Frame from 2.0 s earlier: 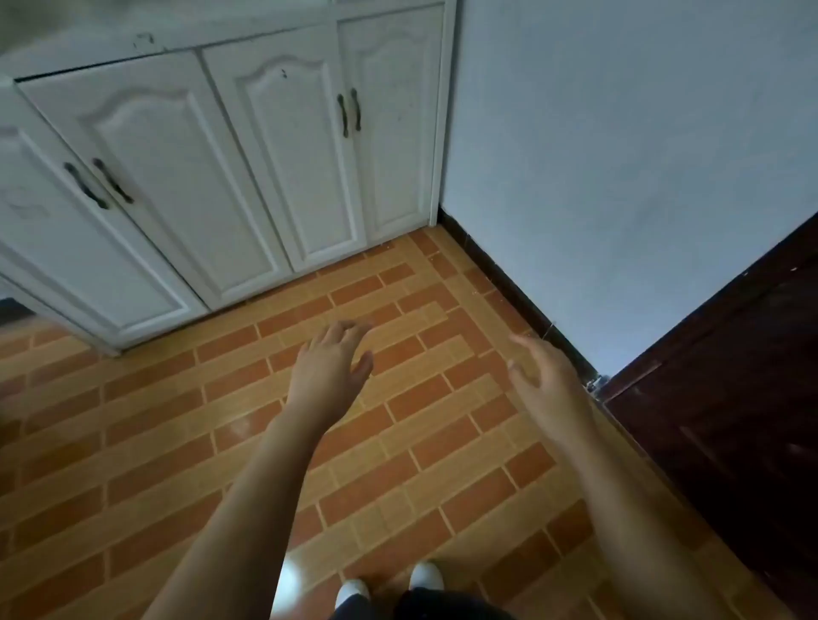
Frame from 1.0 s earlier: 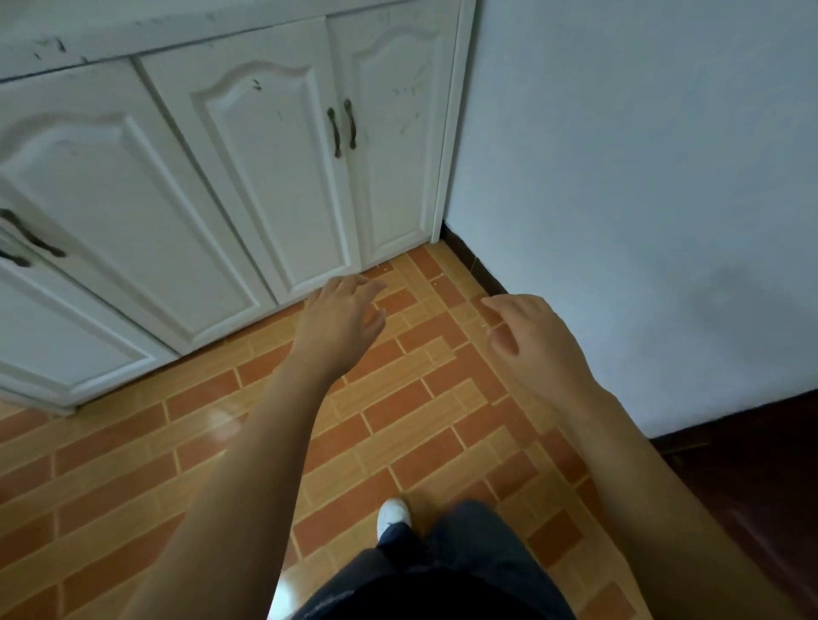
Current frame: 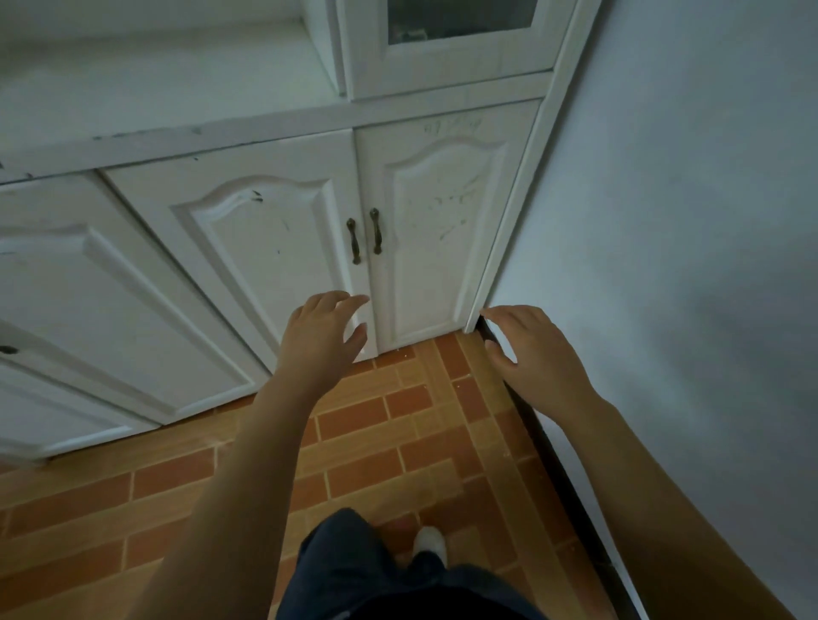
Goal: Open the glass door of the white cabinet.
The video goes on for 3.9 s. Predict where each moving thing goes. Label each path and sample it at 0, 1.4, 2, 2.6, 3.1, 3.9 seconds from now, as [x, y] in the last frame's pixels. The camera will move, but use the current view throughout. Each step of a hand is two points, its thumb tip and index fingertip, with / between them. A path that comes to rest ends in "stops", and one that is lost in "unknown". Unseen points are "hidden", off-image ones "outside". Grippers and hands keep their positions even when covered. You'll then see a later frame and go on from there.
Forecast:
white-framed glass cabinet door: [458, 32] [458, 32] [458, 32] outside outside outside
left hand: [362, 322]/[364, 294] [314, 115]/[316, 85] [322, 87]/[317, 42] [339, 103]/[321, 48] [337, 103]/[323, 44] [337, 104]/[317, 41]
right hand: [490, 339]/[484, 309] [389, 129]/[395, 97] [366, 5]/outside [340, 55]/outside [334, 51]/outside [340, 60]/outside

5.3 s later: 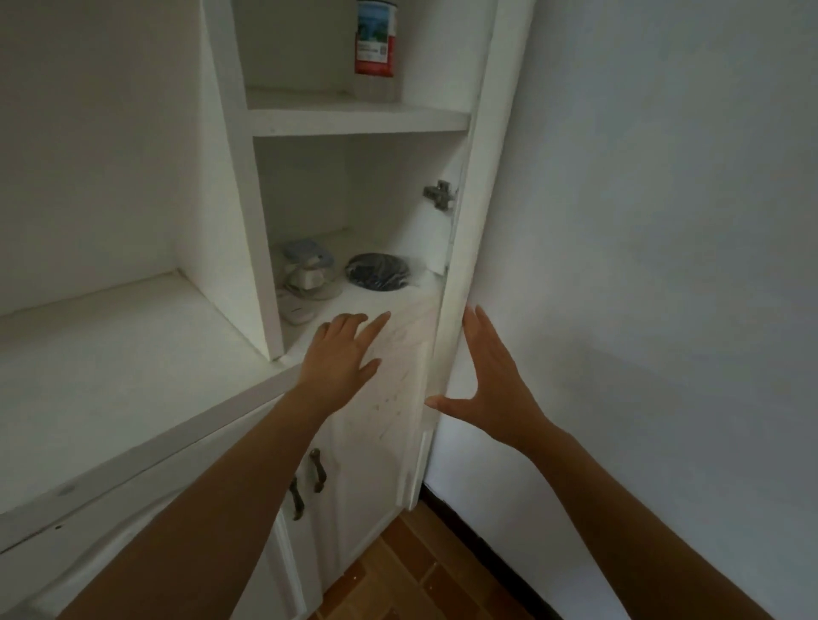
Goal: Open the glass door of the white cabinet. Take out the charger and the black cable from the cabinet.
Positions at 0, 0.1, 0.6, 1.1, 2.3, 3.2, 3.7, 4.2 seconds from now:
white-framed glass cabinet door: [488, 166] [498, 176] [538, 189] [562, 185] [600, 159] [535, 184] stops
left hand: [377, 358]/[382, 310] [405, 347]/[415, 295] [483, 347]/[485, 285] [514, 347]/[517, 288] [553, 305]/[566, 266] [371, 333]/[364, 297] [354, 342]/[340, 311] [331, 300]/[316, 272]
right hand: [418, 395]/[459, 304] [438, 396]/[478, 306] [504, 403]/[537, 320] [546, 392]/[603, 327] [635, 334]/[671, 285] [454, 312]/[442, 281] [426, 321]/[415, 294] [413, 278]/[407, 254]

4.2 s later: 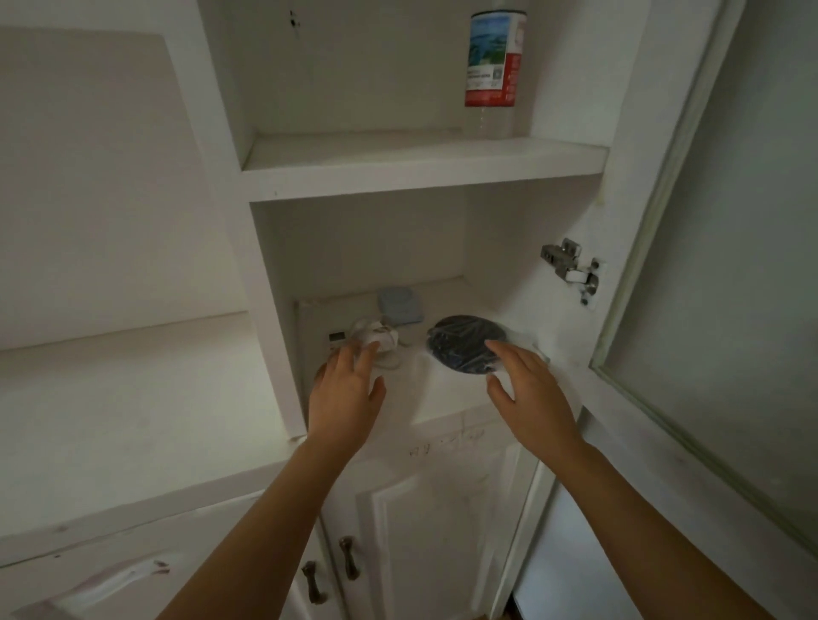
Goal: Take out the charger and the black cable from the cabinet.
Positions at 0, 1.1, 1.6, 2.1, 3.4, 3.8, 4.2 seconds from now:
white charger with wrapped cord: [380, 339] [396, 339] [392, 335] [392, 331] [392, 362] [397, 364] [398, 366]
left hand: [378, 380]/[370, 343] [405, 357]/[389, 299] [395, 352]/[385, 315] [397, 342]/[385, 314] [403, 376]/[386, 342] [407, 379]/[391, 346] [407, 382]/[392, 349]
right hand: [489, 375]/[489, 339] [492, 354]/[491, 329] [474, 355]/[473, 337] [473, 354]/[473, 339] [474, 361]/[469, 340] [480, 366]/[472, 348] [475, 378]/[476, 354]

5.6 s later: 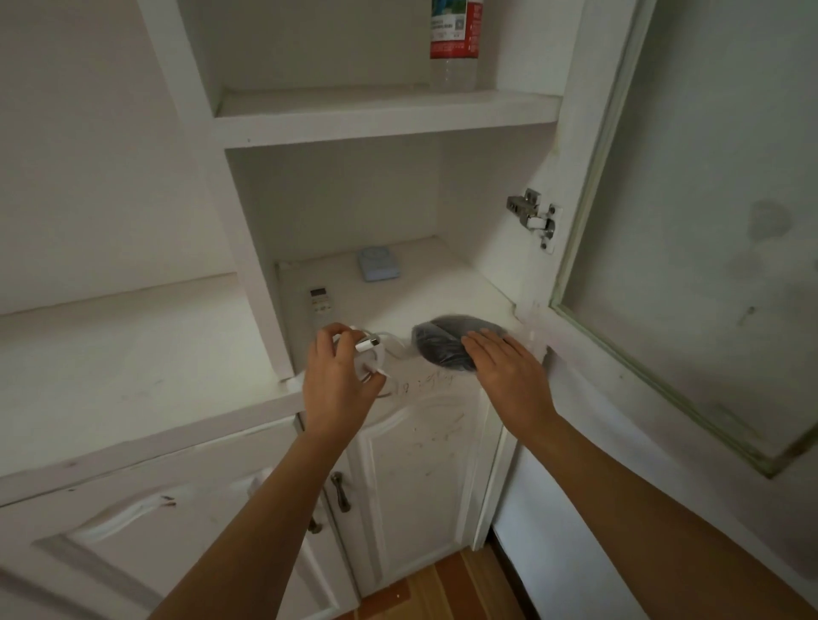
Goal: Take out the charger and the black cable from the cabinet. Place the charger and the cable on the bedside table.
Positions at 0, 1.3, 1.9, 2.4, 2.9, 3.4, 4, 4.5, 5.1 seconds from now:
right hand: [484, 380]/[473, 340] outside unknown

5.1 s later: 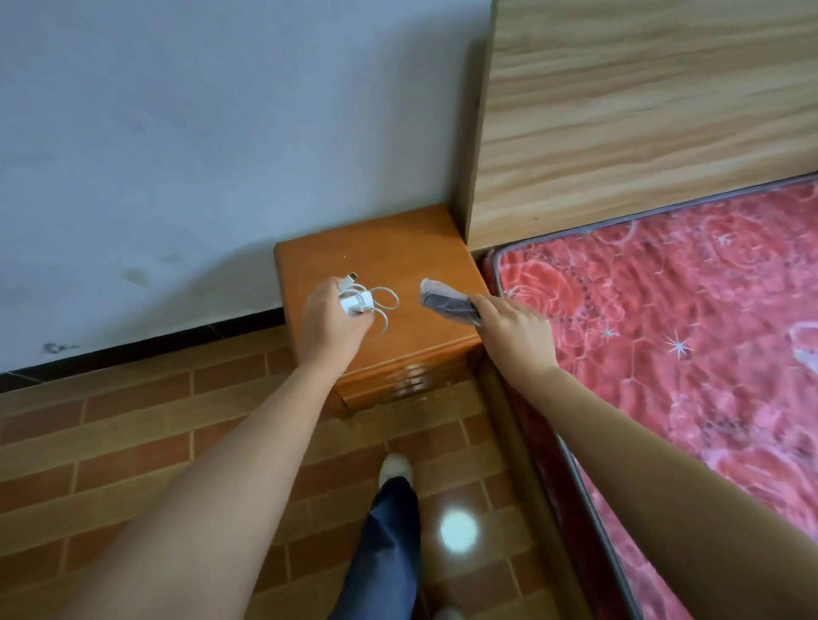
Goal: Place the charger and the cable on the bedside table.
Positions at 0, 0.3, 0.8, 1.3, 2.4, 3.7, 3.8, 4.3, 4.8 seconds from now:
white charger with wrapped cord: [357, 300] [353, 283] [366, 293] [364, 293] [364, 297] [374, 273] stops
coiled black cable in clear bag: [452, 304] [431, 281] [424, 291] [432, 291] [428, 284] [427, 276] stops
left hand: [372, 310]/[354, 289] [362, 283]/[347, 269] [375, 289]/[359, 274] [372, 286]/[358, 276] [374, 293]/[354, 261] [369, 263]/[361, 257] [368, 263]/[360, 256] [363, 249]/[354, 240] [235, 133]/[218, 115]
right hand: [489, 318]/[476, 307] [453, 286]/[444, 266] [438, 287]/[428, 268] [435, 279]/[427, 271] [436, 292]/[425, 266] [432, 286]/[423, 258] [431, 285]/[424, 257] [425, 252]/[422, 235] [358, 90]/[345, 62]

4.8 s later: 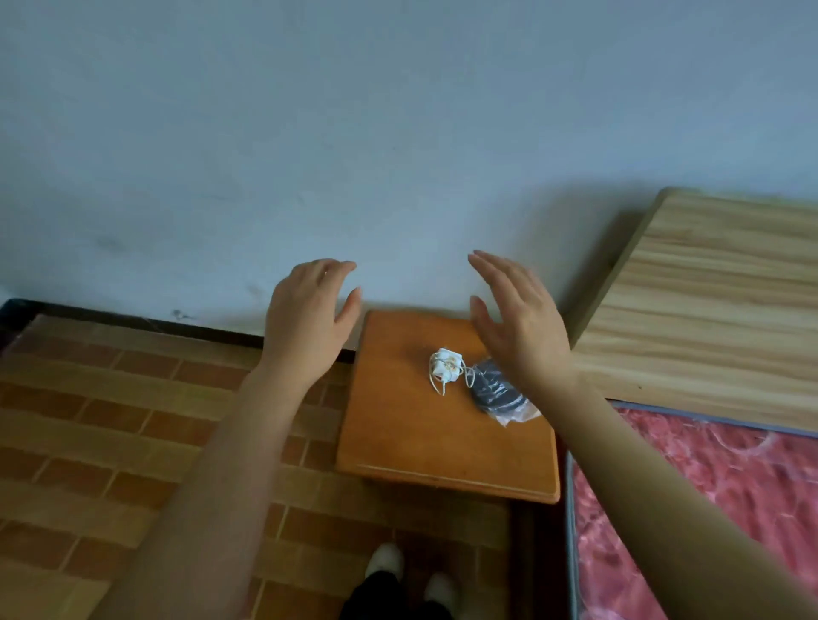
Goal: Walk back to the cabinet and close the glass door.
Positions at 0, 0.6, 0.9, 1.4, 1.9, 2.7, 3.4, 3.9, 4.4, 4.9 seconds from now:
left hand: [356, 286]/[351, 262] outside unknown
right hand: [474, 290]/[474, 256] outside outside unknown

